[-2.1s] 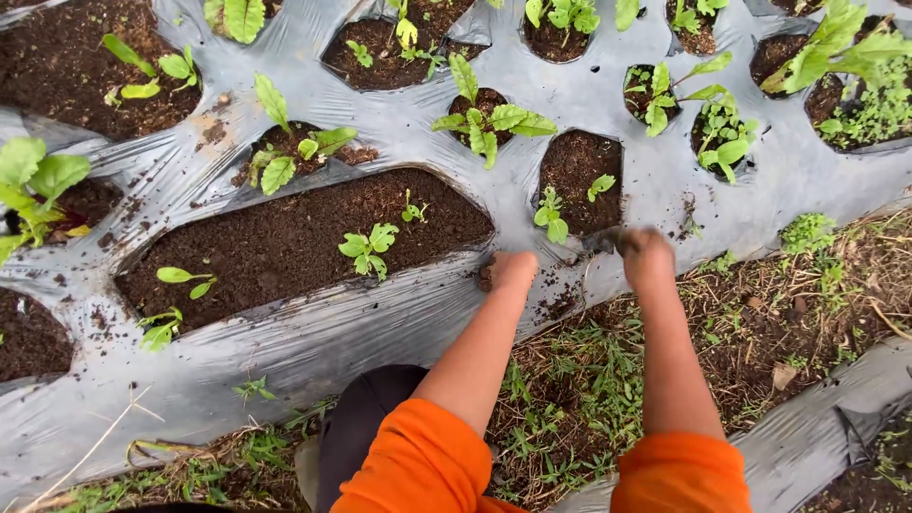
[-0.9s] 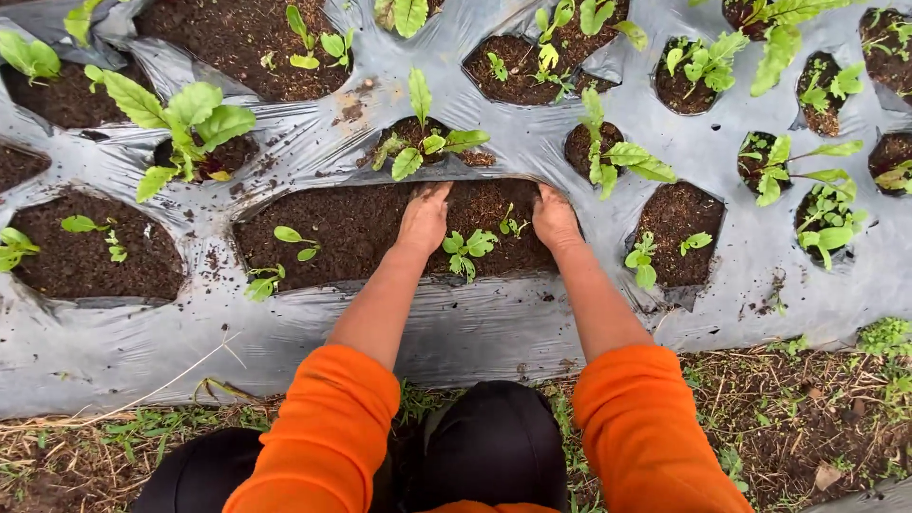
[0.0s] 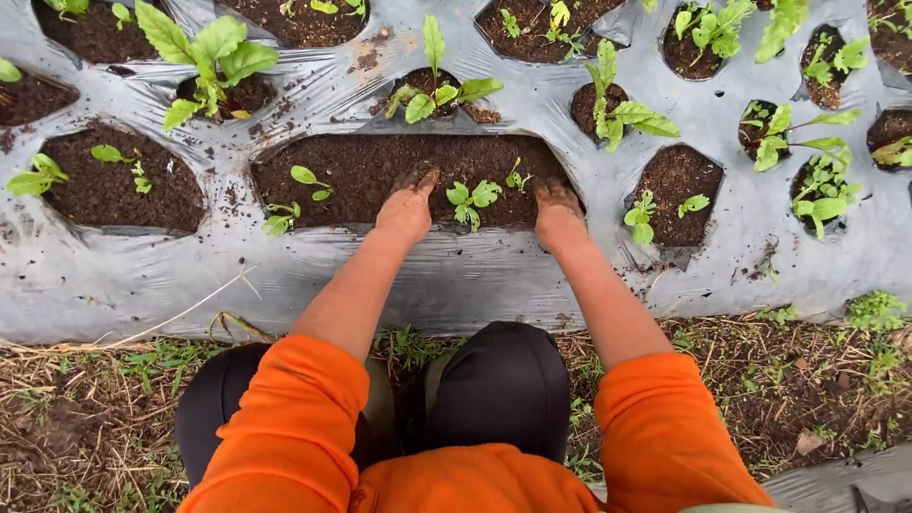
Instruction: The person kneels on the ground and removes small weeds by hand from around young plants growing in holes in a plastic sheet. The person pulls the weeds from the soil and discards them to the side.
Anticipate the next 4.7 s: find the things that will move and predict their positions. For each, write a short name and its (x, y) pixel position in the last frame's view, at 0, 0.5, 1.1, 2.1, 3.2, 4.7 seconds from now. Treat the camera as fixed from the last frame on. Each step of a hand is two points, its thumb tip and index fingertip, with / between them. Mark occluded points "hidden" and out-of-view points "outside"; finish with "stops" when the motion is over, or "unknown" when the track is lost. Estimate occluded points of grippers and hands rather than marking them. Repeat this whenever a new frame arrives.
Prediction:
left hand: (426, 209)/(434, 172) (442, 229)/(447, 208) (454, 187)/(457, 206) (418, 131)/(412, 115) (410, 82)/(407, 71) (406, 112)/(402, 106)
right hand: (547, 209)/(538, 183) (494, 220)/(505, 196) (507, 196)/(509, 190) (452, 89)/(458, 88) (477, 64)/(471, 58) (443, 108)/(438, 99)

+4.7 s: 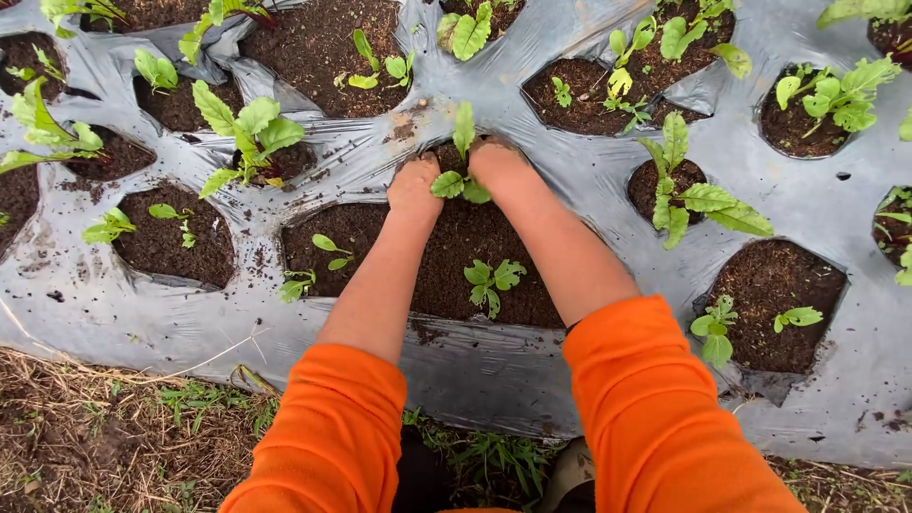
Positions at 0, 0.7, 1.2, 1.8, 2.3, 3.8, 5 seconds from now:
left hand: (431, 177)/(431, 169) (442, 178)/(435, 178) (436, 190)/(432, 181) (422, 215)/(415, 205) (201, 443)/(142, 426) (347, 122)/(328, 88) (392, 151)/(378, 123)
right hand: (480, 171)/(478, 161) (502, 170)/(501, 163) (487, 191)/(499, 175) (429, 243)/(433, 231) (247, 337)/(213, 311) (340, 75)/(340, 69) (393, 124)/(389, 116)

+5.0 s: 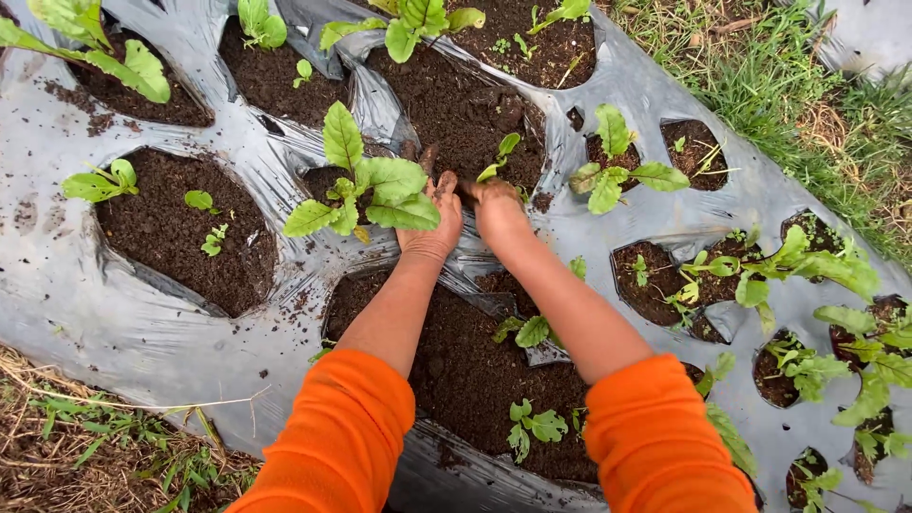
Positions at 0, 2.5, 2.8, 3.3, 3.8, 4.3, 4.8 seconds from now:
left hand: (431, 200)/(435, 171) (434, 375)/(452, 336) (650, 503)/(627, 483) outside/(623, 505) outside outside outside
right hand: (477, 206)/(474, 193) (709, 496)/(741, 462) (699, 430)/(712, 435) (673, 477)/(664, 446) outside outside outside

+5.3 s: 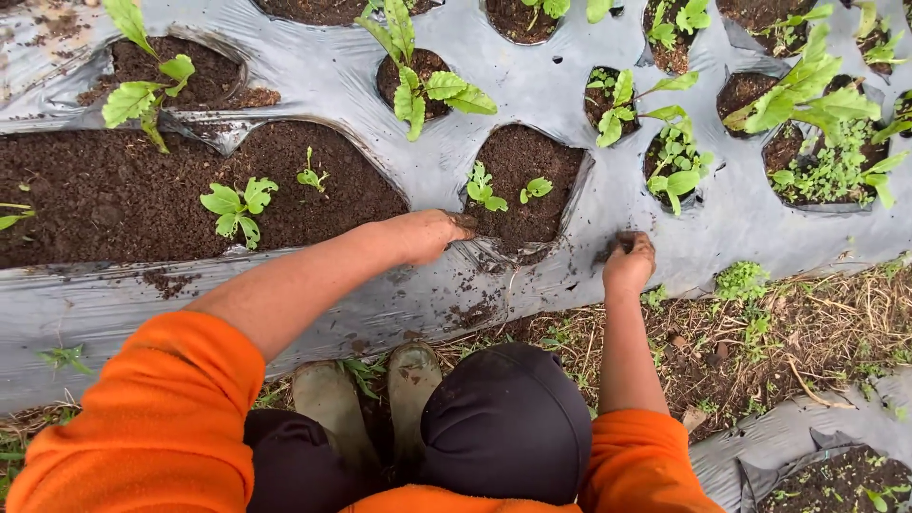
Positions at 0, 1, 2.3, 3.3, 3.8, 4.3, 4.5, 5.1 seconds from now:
left hand: (442, 241)/(464, 237) (373, 117)/(388, 103) (385, 88)/(373, 52) (399, 103)/(396, 87) (415, 99)/(411, 79) (379, 94)/(385, 98) (375, 104)/(370, 82) (368, 102)/(357, 82)
right hand: (613, 239)/(632, 243) (489, 150)/(459, 125) (424, 88)/(417, 75) (447, 126)/(467, 110) (431, 115)/(453, 101) (471, 117)/(478, 104) (456, 40)/(457, 28) outside

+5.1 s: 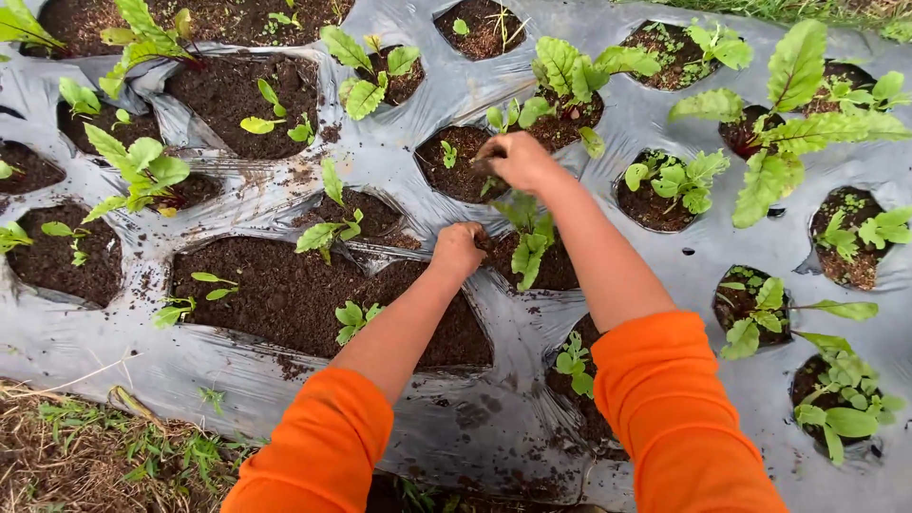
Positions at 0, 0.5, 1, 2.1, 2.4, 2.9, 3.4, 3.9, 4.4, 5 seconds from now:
right hand: (495, 168)/(486, 152) (433, 173)/(429, 164) (529, 193)/(522, 195) (464, 186)/(463, 184) (484, 197)/(481, 194) (529, 161)/(531, 151) (470, 139)/(472, 136) (527, 152)/(533, 140) (540, 164)/(551, 156) (586, 122)/(579, 124)

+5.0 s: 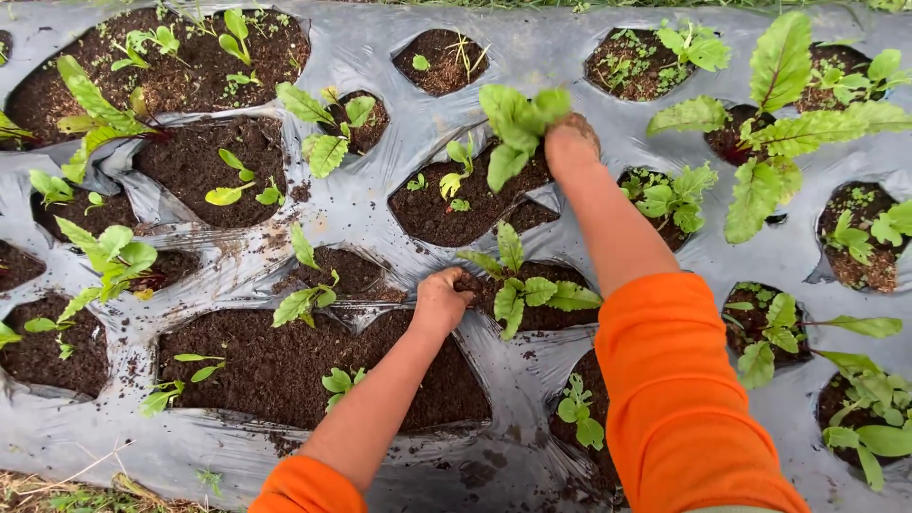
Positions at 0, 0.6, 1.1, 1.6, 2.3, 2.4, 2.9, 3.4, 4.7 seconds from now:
left hand: (471, 295)/(459, 271) (470, 302)/(460, 280) (462, 291)/(455, 272) (463, 286)/(456, 272) (480, 283)/(472, 274) (481, 281)/(474, 270) (481, 291)/(482, 275) (480, 299)/(496, 272) (473, 446)/(507, 420)
right hand: (561, 139)/(555, 142) (528, 139)/(505, 122) (606, 69)/(654, 49) (555, 135)/(560, 139) (539, 185)/(545, 183) (540, 179)/(549, 176) (537, 178)/(520, 156) (567, 210)/(557, 186) (561, 268)/(526, 250)

